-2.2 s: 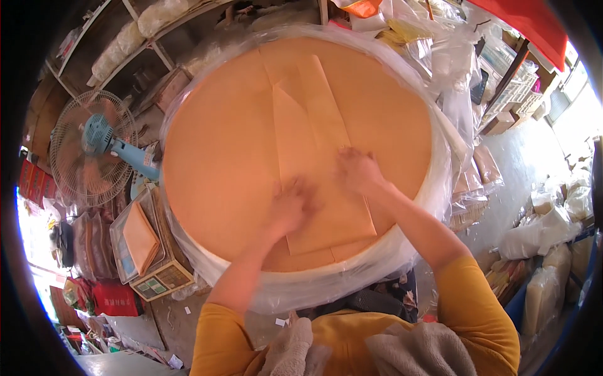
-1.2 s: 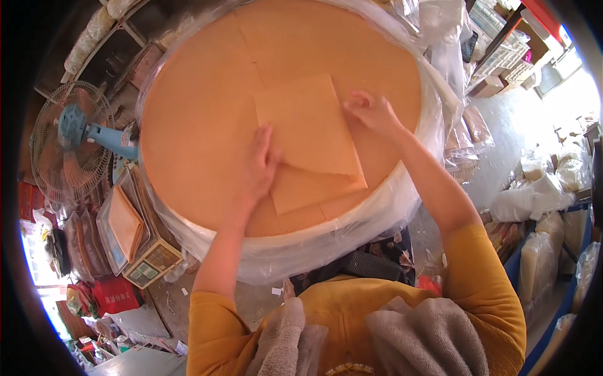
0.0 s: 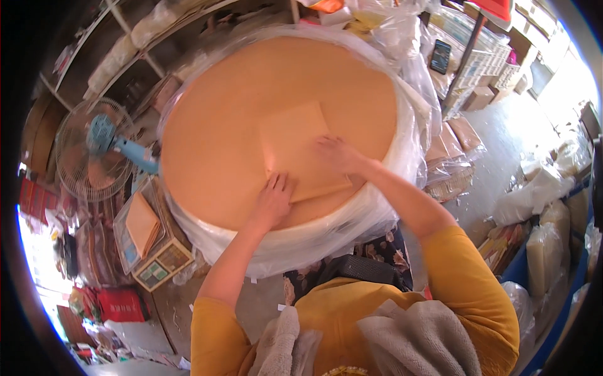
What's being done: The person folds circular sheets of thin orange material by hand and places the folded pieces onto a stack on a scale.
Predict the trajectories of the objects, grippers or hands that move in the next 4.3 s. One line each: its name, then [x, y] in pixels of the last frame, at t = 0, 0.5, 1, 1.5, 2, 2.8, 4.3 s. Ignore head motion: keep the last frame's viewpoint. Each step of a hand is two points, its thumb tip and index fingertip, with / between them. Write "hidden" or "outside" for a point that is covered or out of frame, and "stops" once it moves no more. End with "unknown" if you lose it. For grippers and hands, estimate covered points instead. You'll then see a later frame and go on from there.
thin orange sheet: [301, 153] [303, 164] [300, 148] [301, 154] [325, 171] [139, 221] [138, 225]
thin orange sheet: [240, 122] [240, 122] [240, 122] [240, 122] [240, 122] [240, 122] [274, 130]
left hand: [290, 200]/[292, 177] [275, 196]/[277, 181] [277, 161]/[264, 151] [298, 156]/[285, 140] [307, 177]/[291, 158] [139, 236]/[133, 229] [246, 196]/[240, 186]
right hand: [324, 159]/[314, 148] [343, 177]/[337, 167] [331, 150]/[341, 149] [312, 143]/[308, 127] [325, 156]/[324, 144] [361, 167]/[360, 148] [255, 194]/[250, 183]

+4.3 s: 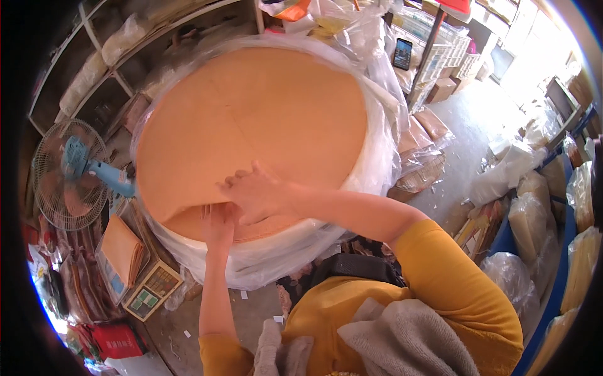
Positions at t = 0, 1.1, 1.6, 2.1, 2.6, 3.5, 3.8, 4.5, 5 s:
thin orange sheet: [253, 136] [265, 113] [276, 119] [279, 135] [266, 147] [260, 136] [255, 133] [251, 135] [256, 145]
left hand: [231, 204]/[223, 195] [202, 199]/[196, 172] [230, 191]/[232, 179] [217, 166]/[216, 154] [194, 205]/[181, 197] [194, 216]/[195, 196] [177, 214]/[182, 208] [242, 183]/[231, 168] [170, 190]/[166, 183]
right hand: [242, 200]/[236, 189] [372, 123]/[351, 107] [314, 185]/[298, 172] [355, 168]/[334, 170] [358, 160]/[338, 161] [339, 162]/[331, 160] [349, 158]/[344, 156] [311, 147]/[308, 135] [344, 132]/[336, 121]

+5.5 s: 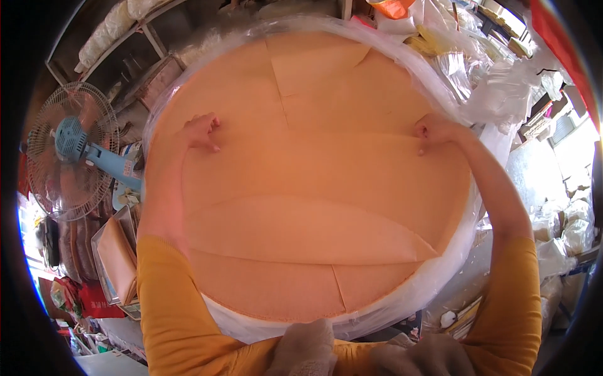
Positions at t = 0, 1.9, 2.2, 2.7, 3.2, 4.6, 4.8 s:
thin orange sheet: [311, 183] [320, 194] [281, 226] [268, 237] [275, 219] [274, 216] [270, 216]
left hand: [215, 148]/[217, 125] [276, 231]/[279, 199] [224, 235]/[229, 215] [246, 289]/[252, 265] [254, 274]/[251, 270] [260, 284]/[243, 258] [261, 285]/[245, 258]
right hand: [425, 152]/[425, 138] [405, 176]/[406, 167] [349, 271]/[343, 261] [335, 265]/[317, 252] [332, 250]/[335, 247] [317, 221]/[323, 209] [294, 233]/[297, 204]

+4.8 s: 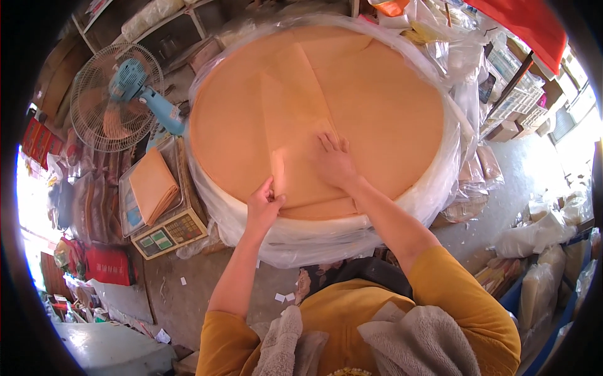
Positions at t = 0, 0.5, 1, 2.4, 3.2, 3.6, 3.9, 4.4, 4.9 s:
thin orange sheet: [296, 141] [300, 133] [304, 130] [304, 146] [302, 147] [313, 163] [314, 159] [314, 148] [312, 155]
left hand: [283, 197]/[271, 177] [306, 185]/[290, 161] [299, 185]/[284, 160] [260, 122]/[265, 116] [303, 201]/[296, 169] [286, 213]/[301, 191] [277, 192]/[278, 177] [289, 156]/[278, 145] [310, 156]/[297, 140]
right hand: [313, 159]/[316, 137] [313, 149]/[323, 129] [306, 166]/[312, 145] [326, 97]/[324, 94] [323, 158]/[321, 143] [355, 179]/[338, 170] [354, 177]/[347, 169] [347, 154]/[353, 149] [325, 147]/[323, 128]

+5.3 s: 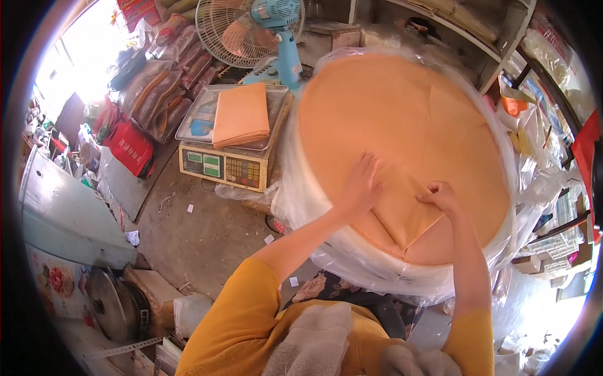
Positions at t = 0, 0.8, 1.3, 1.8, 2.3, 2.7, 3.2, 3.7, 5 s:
thin orange sheet: [403, 205] [239, 108] stops
thin orange sheet: [405, 141] [405, 141] [405, 141] [405, 141] [421, 172] [416, 160] [494, 185] [448, 219] [433, 205]
left hand: [382, 185]/[381, 158] [222, 121]/[212, 104] [218, 113]/[209, 99] [375, 221]/[390, 207] [387, 237]/[400, 230] [415, 246]/[426, 229] [419, 246]/[430, 229] [405, 168]/[406, 149] [365, 127]/[363, 130]
right hand: [418, 199]/[423, 193] [446, 242]/[443, 236] [447, 265]/[446, 261] [413, 261]/[414, 257] [420, 250]/[421, 251] [455, 226]/[454, 212] [528, 249]/[529, 234] [464, 322]/[466, 312] [464, 318]/[470, 312]

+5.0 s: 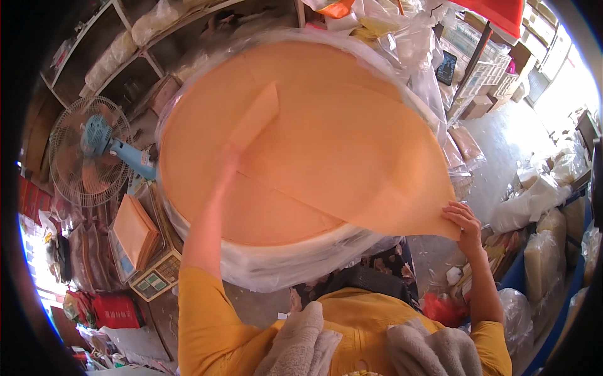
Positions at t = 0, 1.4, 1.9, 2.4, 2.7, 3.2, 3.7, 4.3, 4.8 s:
thin orange sheet: [339, 155] [316, 145] [319, 142] [321, 139] [317, 139] [313, 139] [297, 140] [303, 146] [308, 148]
left hand: [234, 148]/[236, 151] [217, 144]/[203, 137] [294, 155]/[285, 133] [279, 165]/[269, 147] [231, 148]/[221, 137] [303, 171]/[301, 149] [311, 177]/[309, 154] [313, 173]/[309, 151] [290, 124]/[282, 106]
right hand: [448, 224]/[447, 214] [441, 170]/[442, 174] [438, 163]/[445, 161] [299, 176]/[297, 160] [369, 172]/[378, 153] [346, 93]/[347, 81] [340, 92]/[343, 89] [333, 140]/[330, 134] [330, 144]/[328, 137]

